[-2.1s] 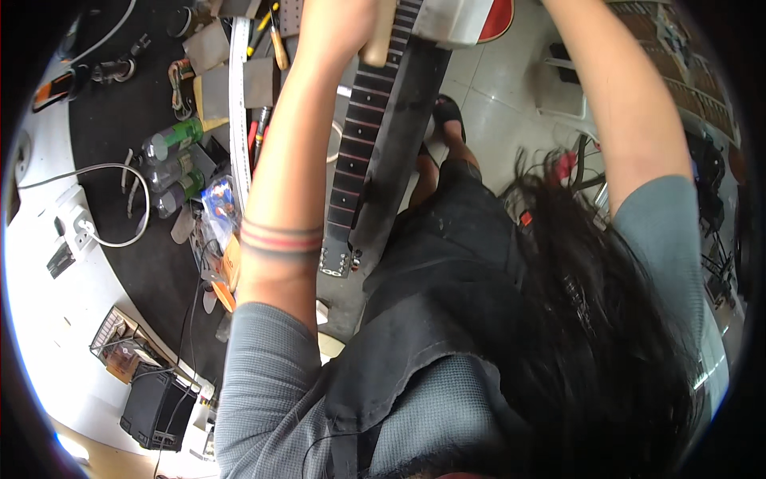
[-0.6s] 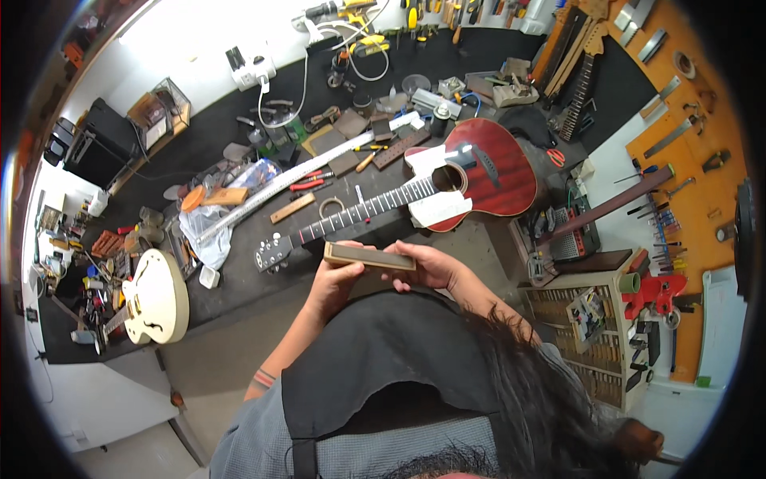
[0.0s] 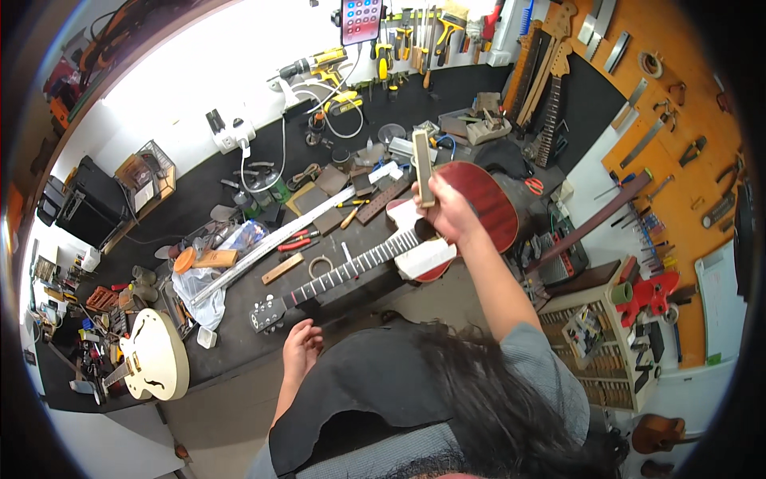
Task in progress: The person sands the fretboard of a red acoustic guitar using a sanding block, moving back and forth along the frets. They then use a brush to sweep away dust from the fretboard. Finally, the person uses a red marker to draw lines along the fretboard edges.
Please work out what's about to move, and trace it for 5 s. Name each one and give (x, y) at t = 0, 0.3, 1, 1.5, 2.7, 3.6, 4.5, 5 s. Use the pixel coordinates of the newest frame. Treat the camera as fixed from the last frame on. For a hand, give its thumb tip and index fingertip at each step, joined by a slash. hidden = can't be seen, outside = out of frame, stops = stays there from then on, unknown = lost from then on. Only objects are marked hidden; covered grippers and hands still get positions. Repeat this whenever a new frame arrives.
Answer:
wooden sanding block: (423, 168) (428, 71) (427, 23) (429, 34) (537, 94) (469, 20) hidden hidden
left hand: (307, 327)/(311, 321) (307, 325)/(309, 321) (354, 424)/(353, 427) (342, 397)/(341, 399) (330, 312)/(330, 313) (385, 305)/(382, 309) (433, 362)/(429, 365) (379, 345)/(377, 353)
right hand: (431, 179)/(419, 174) (429, 88)/(430, 78) (414, 34)/(433, 23) (419, 42)/(436, 36) (530, 90)/(533, 84) (463, 24)/(473, 26) (482, 54)/(487, 56) (509, 179)/(496, 172)

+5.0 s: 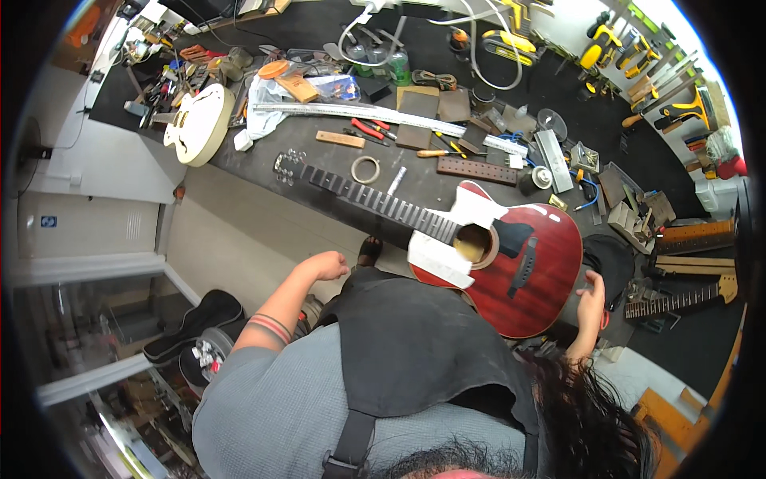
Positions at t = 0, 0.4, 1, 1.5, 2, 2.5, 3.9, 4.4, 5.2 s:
left hand: (348, 270)/(342, 272) (300, 198)/(295, 208) (273, 182)/(271, 178) (270, 190)/(267, 177) (275, 211)/(266, 196) (289, 260)/(285, 250) (313, 263)/(312, 267) (308, 232)/(307, 234) (301, 232)/(299, 234)
right hand: (590, 292)/(590, 272) (518, 331)/(520, 319) (434, 384)/(438, 379) (439, 360)/(444, 356) (527, 343)/(531, 332) (535, 259)/(533, 247) (476, 249)/(466, 239) (458, 273)/(451, 262) (435, 299)/(432, 284)

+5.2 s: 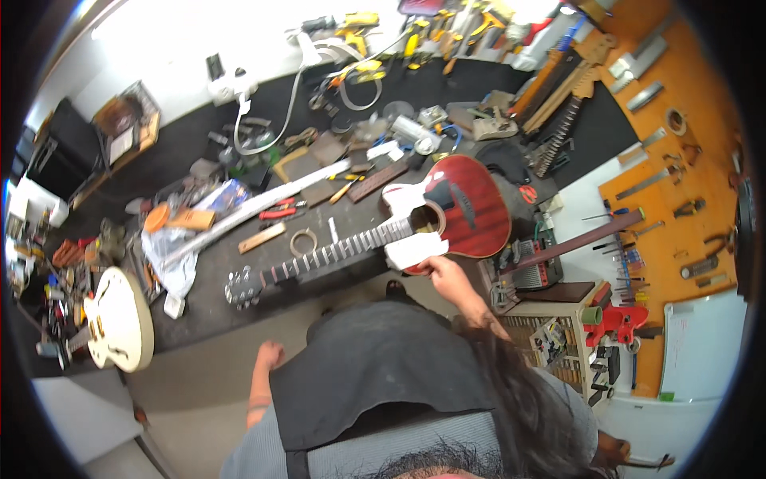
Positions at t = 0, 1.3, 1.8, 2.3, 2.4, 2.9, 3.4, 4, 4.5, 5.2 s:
yellow-handled paintbrush: (492, 22) (478, 12) (443, 92) (344, 253) (278, 264) (367, 251) (237, 302) (280, 265) (410, 222) (370, 236)
left hand: (281, 346)/(280, 349) (381, 388)/(381, 391) (374, 344)/(363, 337) (335, 271)/(320, 257) (286, 277)/(268, 268) (368, 262)/(356, 238) (254, 298)/(236, 287) (293, 263)/(280, 255) (398, 238)/(409, 222) (360, 234)/(348, 234)
right hand: (437, 270)/(425, 265) (462, 18)/(463, 23) (442, 119)/(437, 117) (418, 248)/(401, 246) (425, 246)/(416, 234) (437, 259)/(434, 235) (438, 260)/(436, 233) (435, 264)/(432, 236) (441, 263)/(433, 242) (448, 256)/(437, 243)

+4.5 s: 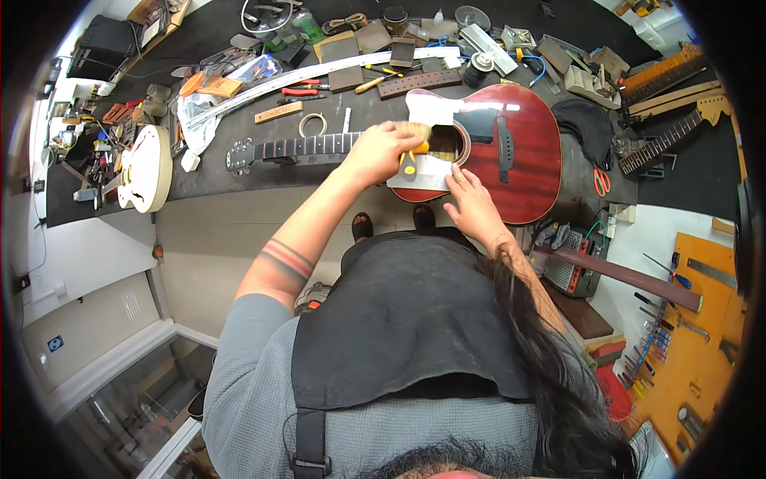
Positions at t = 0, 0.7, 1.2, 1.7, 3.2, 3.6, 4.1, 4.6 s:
yellow-handled paintbrush: (414, 140) (367, 139) (389, 138) (267, 151) (253, 120) stops
red marker with white barrel: (347, 120) (347, 120) (347, 120) (347, 120) (347, 120) (347, 120) (352, 117) (296, 101)
white plastic stool: hidden hidden hidden hidden (438, 326) (438, 326) (442, 331) (386, 321)
left hand: (402, 154)/(424, 140) (364, 134)/(357, 131) (384, 150)/(380, 134) (266, 155)/(264, 160) (289, 129)/(293, 118) (321, 236)/(331, 231) (347, 119)/(328, 120) (301, 93)/(302, 97)
right hand: (452, 206)/(453, 178) (464, 202)/(459, 181) (464, 200)/(458, 180) (460, 193)/(456, 175) (395, 299)/(397, 300) (406, 302)/(405, 302) (425, 324)/(430, 311) (396, 307)/(401, 301)

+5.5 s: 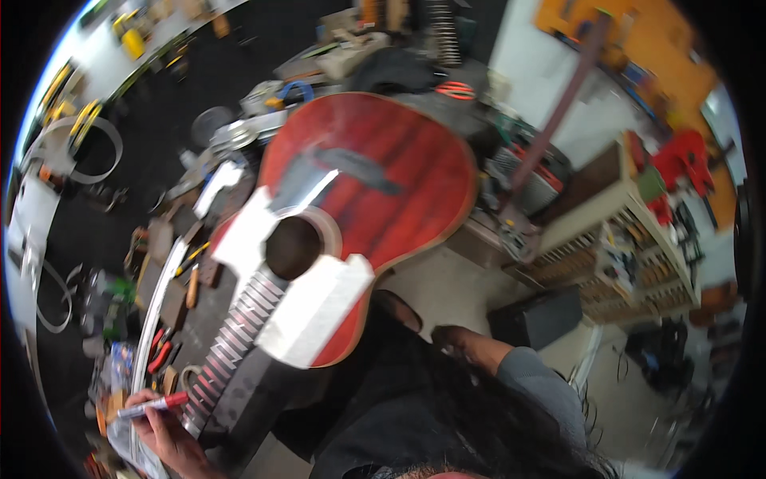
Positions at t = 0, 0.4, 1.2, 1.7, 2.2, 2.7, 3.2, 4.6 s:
red marker with white barrel: (145, 408) (161, 415) outside (201, 465) (149, 454) (170, 375) (192, 285) (216, 272)
red marker cap: (176, 399) (184, 388) (263, 453) (230, 440) (264, 411) (306, 267) (312, 256) (315, 268)
left hand: (144, 409)/(139, 395) (147, 406)/(143, 383) (219, 459)/(211, 448) (222, 449)/(215, 442) (150, 435)/(159, 424) (180, 361)/(188, 350) (223, 285)/(217, 287) (246, 286)/(230, 283)
right hand: (435, 348)/(438, 348) (487, 386)/(478, 377) outside (237, 452)/(233, 436) (266, 430)/(278, 417) (300, 283)/(298, 274) (311, 269)/(298, 248) (324, 275)/(304, 255)

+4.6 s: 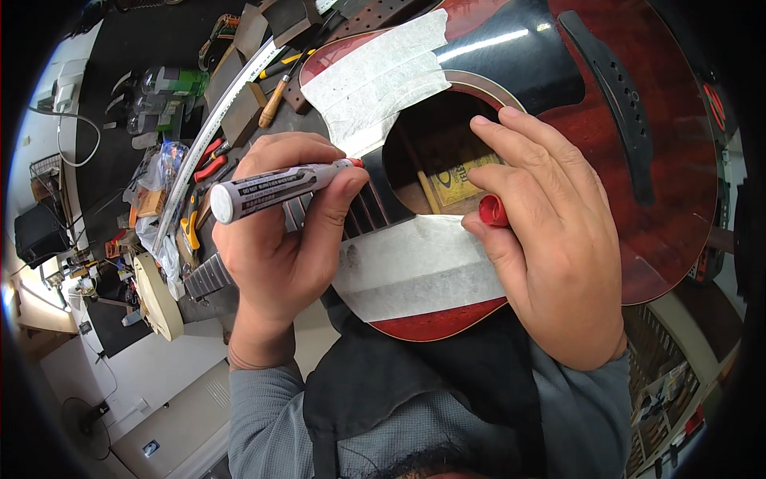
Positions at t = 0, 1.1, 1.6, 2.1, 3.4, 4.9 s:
red marker with white barrel: (285, 186) (240, 165) (278, 134) (262, 151) (318, 285) (267, 252)
left hand: (361, 171)/(331, 156) (297, 173)/(284, 148) (333, 144)/(308, 118) (320, 156)/(299, 136) (383, 266)/(343, 227) (343, 243)/(303, 210)

